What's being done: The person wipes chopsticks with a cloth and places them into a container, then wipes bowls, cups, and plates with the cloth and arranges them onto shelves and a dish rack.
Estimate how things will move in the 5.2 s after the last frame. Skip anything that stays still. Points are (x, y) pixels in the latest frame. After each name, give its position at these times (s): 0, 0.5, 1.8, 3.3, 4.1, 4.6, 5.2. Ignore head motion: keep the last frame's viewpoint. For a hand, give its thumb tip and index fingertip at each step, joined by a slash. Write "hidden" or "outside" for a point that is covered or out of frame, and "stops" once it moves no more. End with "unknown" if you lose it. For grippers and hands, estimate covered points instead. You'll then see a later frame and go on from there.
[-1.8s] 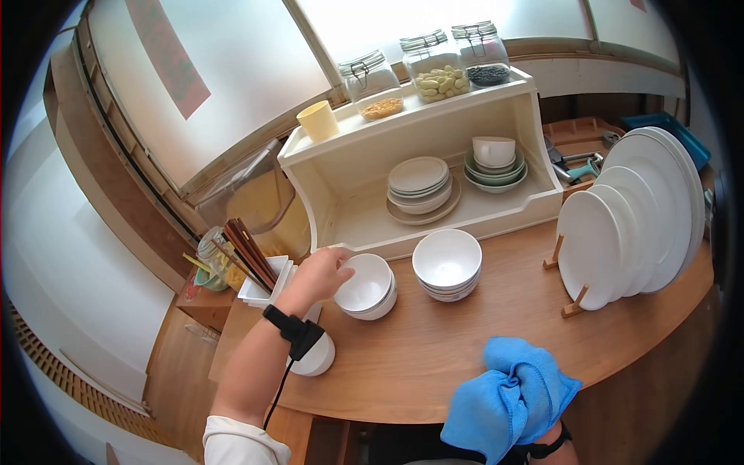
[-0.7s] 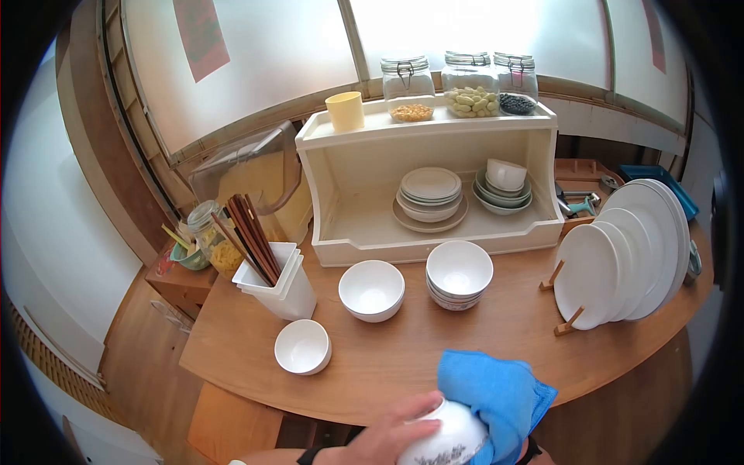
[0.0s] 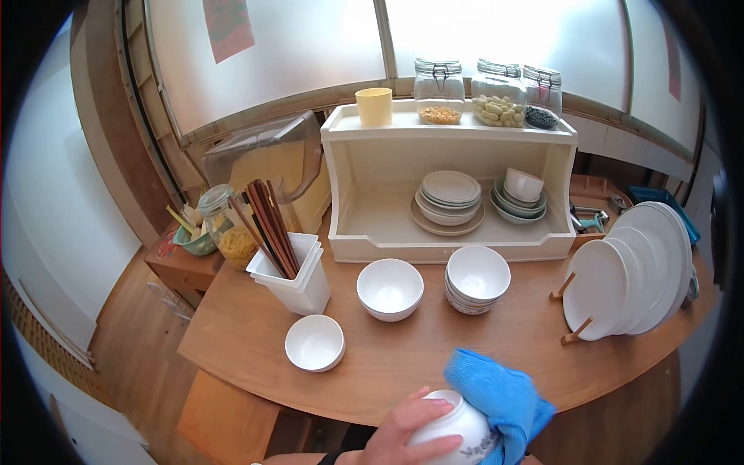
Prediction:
blue cloth: (502, 399) (489, 405) (494, 387) (500, 431) (485, 402) (487, 399) (490, 423)
white bowl with gray flowers: (453, 430) (431, 412) (440, 405) (450, 428) (462, 439) (456, 439) (451, 426)
left hand: (440, 464)/(457, 439) (428, 431)/(431, 395) (443, 421)/(459, 389) (442, 462)/(442, 451) outside/(438, 464) outside/(443, 461) outside/(452, 425)
right hand: (433, 399)/(419, 380) (461, 385)/(442, 373) (439, 414)/(447, 357) (494, 425)/(478, 409) (451, 430)/(439, 389) (454, 448)/(446, 394) (429, 416)/(435, 385)

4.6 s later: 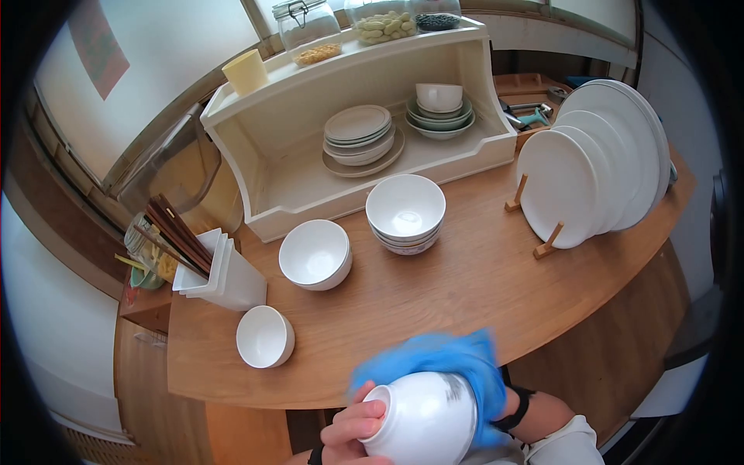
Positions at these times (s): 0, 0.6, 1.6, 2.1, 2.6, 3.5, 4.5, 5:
blue cloth: (448, 363) (464, 386) (455, 402) (448, 386) (462, 373) (480, 385) (506, 365) (532, 355)
white bowl with gray flowers: (422, 418) (403, 412) (352, 380) (381, 406) (403, 417) (414, 419) (384, 182) (410, 193)
left hand: (434, 461)/(400, 456) (437, 462)/(390, 419) (343, 445)/(334, 344) (402, 462)/(339, 391) (400, 455)/(376, 437) (420, 457)/(394, 459) (339, 160)/(347, 166) (378, 170)/(375, 182)
right hand: (423, 429)/(393, 368) (388, 393)/(382, 356) (434, 410)/(409, 369) (419, 412)/(397, 375) (440, 399)/(441, 366) (393, 423)/(385, 374) (478, 363)/(468, 346) (514, 361)/(495, 344)

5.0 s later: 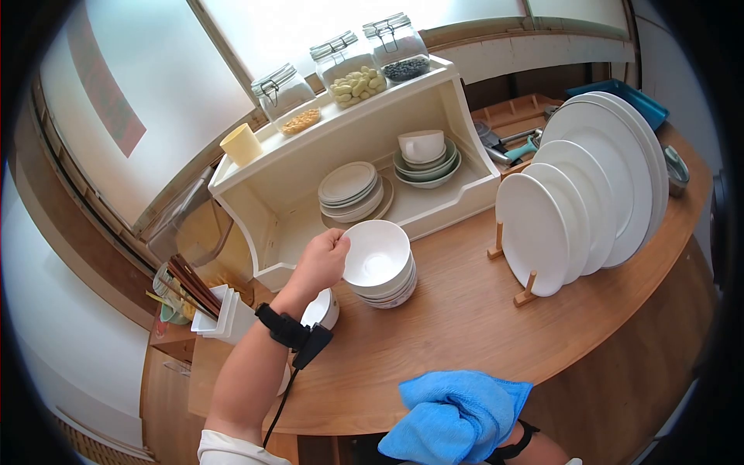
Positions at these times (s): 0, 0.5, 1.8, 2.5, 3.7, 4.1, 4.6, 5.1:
blue cloth: (457, 415) (455, 411) (429, 414) (377, 407) (383, 426) (381, 426) (406, 431) (408, 429)
white bowl with gray flowers: (316, 309) (316, 309) (301, 318) (406, 442) (352, 452) (357, 453) stops
left hand: (348, 236)/(350, 245) (351, 242)/(350, 253) (266, 309)/(262, 301) (359, 454)/(341, 445) outside/(309, 457) outside outside outside
right hand: (432, 418)/(422, 400) (428, 420)/(418, 395) (407, 415)/(401, 387) (363, 432)/(355, 418) (336, 445)/(326, 398) (355, 427)/(352, 382) (404, 444)/(395, 408) (384, 438)/(373, 412)

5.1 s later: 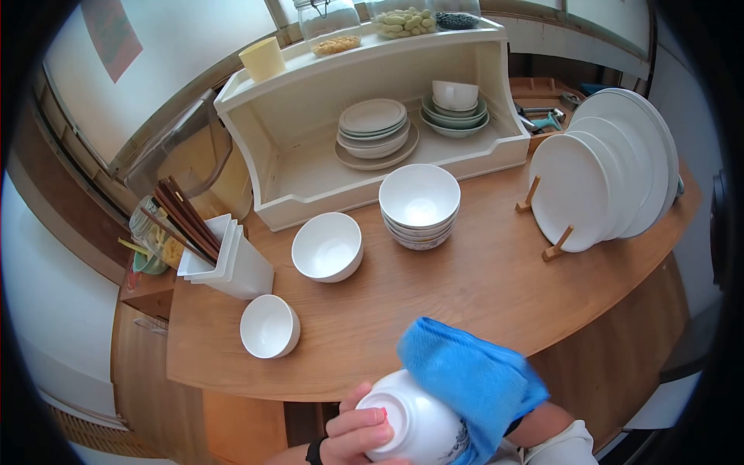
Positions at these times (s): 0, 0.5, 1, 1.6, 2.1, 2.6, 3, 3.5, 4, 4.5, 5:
blue cloth: (474, 381) (477, 384) (472, 368) (466, 374) (467, 367) (439, 388) (509, 331) (461, 367) (452, 372) (470, 380) (571, 315)
white bowl with gray flowers: (413, 421) (420, 430) (435, 427) (429, 412) (359, 362) (371, 381) (353, 367) (403, 414) (407, 410) (405, 412) (357, 223)
left hand: outside/(403, 464) outside outside (440, 451)/(403, 434) (286, 370)/(355, 336) (391, 436)/(356, 347) (270, 373)/(344, 334) outside/(377, 421) (413, 444)/(364, 432) (394, 450)/(355, 405) (322, 193)/(333, 180)
right hand: (450, 395)/(428, 367) (462, 417)/(428, 394) (419, 416)/(394, 391) (411, 405)/(394, 374) (423, 396)/(427, 358) (411, 431)/(372, 392) (441, 353)/(419, 319) (426, 373)/(407, 340) (402, 411)/(379, 387) (411, 410)/(402, 391) (594, 283)/(560, 258)

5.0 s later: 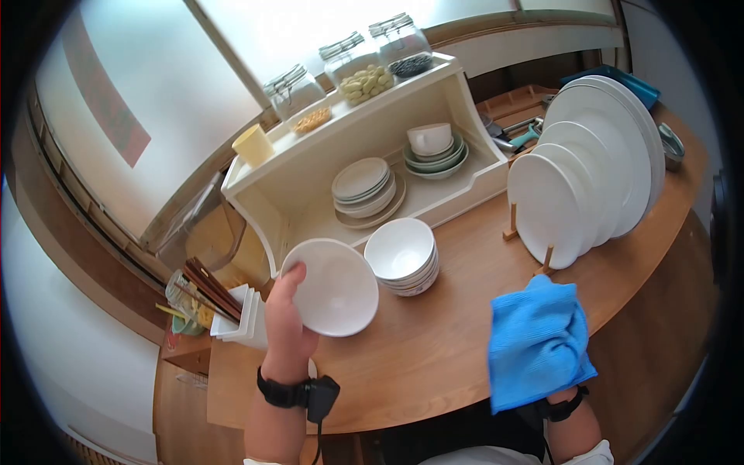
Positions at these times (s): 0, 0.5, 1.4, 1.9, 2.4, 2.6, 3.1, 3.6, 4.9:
blue cloth: (538, 341) (539, 346) (538, 344) (536, 345) (537, 347) (539, 348) (455, 403) (394, 395) (361, 441)
white bowl with gray flowers: (330, 287) (381, 230) (395, 244) stops
white bowl with red flowers: (336, 302) (336, 302) (336, 302) (336, 302) (336, 302) (335, 303) (383, 367) (376, 380) (359, 395)
left hand: (300, 268)/(312, 254) (358, 215)/(354, 215) (374, 225)/(369, 238) (372, 226)/(361, 249) (325, 299)/(311, 286) (320, 300)/(312, 292) (340, 356)/(337, 340) (322, 391)/(345, 358) (369, 442)/(306, 380)
right hand: (559, 306)/(523, 287) (589, 271)/(557, 259) (592, 270)/(563, 261) (576, 277)/(547, 271) (579, 281)/(551, 276) (592, 281)/(562, 275) (554, 291)/(520, 290) (449, 303)/(419, 304) (370, 382)/(372, 360)

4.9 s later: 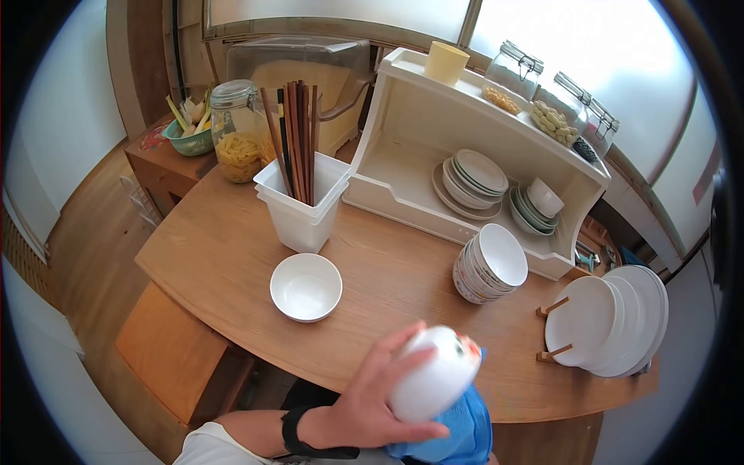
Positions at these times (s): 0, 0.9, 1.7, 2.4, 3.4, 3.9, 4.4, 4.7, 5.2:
blue cloth: (456, 430) (526, 376) (471, 368) (533, 402) (512, 402) (508, 402) (475, 427) (456, 390) (465, 392)
white bowl with red flowers: (434, 374) (408, 361) (469, 399) (469, 402) (487, 427) (479, 406) (465, 440) (470, 431) (459, 426)
left hand: (443, 431)/(433, 342) (416, 411)/(404, 332) (443, 453)/(463, 427) (447, 463)/(471, 459) (448, 459)/(465, 440) (438, 431)/(464, 414) (434, 459)/(446, 448) (430, 463)/(446, 433) (433, 443)/(432, 417)
right hand: (539, 377)/(516, 355) (490, 395)/(503, 357) (441, 350)/(452, 291) (474, 315)/(488, 251) (487, 384)/(506, 344) (463, 398)/(491, 354) (472, 436)/(470, 405) (424, 426)/(425, 391) (405, 414)/(410, 377)

